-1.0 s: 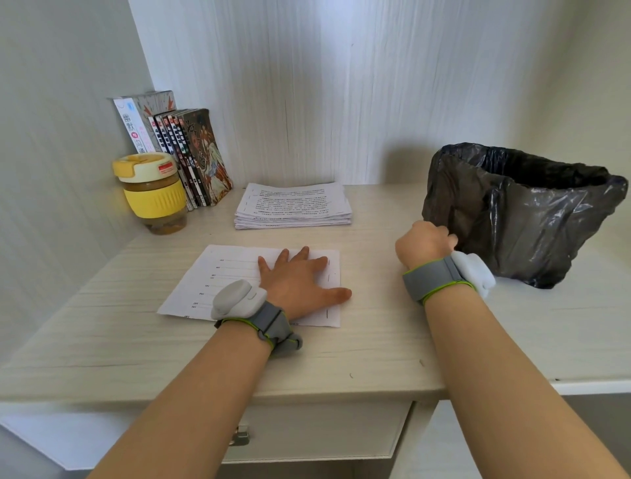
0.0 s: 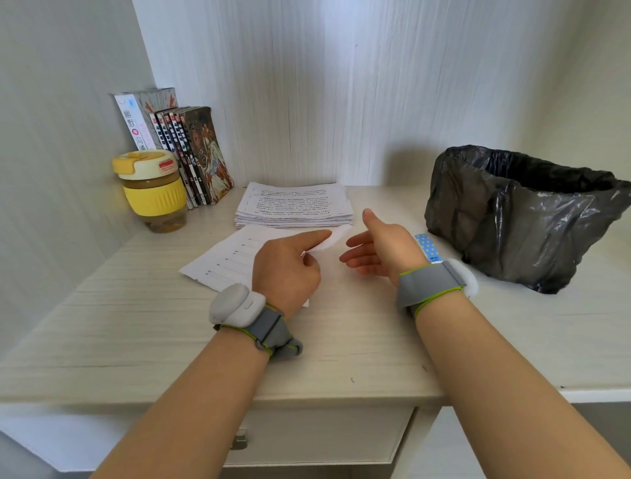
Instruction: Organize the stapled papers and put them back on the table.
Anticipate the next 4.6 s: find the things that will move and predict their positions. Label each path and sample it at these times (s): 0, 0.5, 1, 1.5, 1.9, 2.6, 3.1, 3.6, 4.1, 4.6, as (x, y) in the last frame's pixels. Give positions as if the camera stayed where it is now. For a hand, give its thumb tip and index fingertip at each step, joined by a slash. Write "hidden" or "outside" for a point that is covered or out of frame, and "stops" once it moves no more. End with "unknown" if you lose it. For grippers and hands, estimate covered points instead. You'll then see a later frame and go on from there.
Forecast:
stapled white printed papers: (258, 255) (281, 242) (330, 204) (331, 199) (319, 205) (304, 204) (299, 187) (288, 192) stops
left hand: (303, 251)/(325, 226) (325, 263)/(344, 238) (296, 225)/(253, 211) (314, 231)/(313, 230) (288, 231)/(290, 223) (249, 212)/(250, 217) (247, 197)/(248, 194) (259, 204)/(255, 201) (260, 214)/(253, 203) (278, 223)/(275, 226)
right hand: (363, 207)/(347, 245) (353, 251)/(345, 246) (358, 240)/(357, 228) (339, 240)/(334, 227) (332, 228)/(327, 221) (334, 222)/(334, 219) (328, 212)/(327, 208) (310, 211)/(302, 208) (311, 213)/(307, 219) (326, 198)/(317, 209)

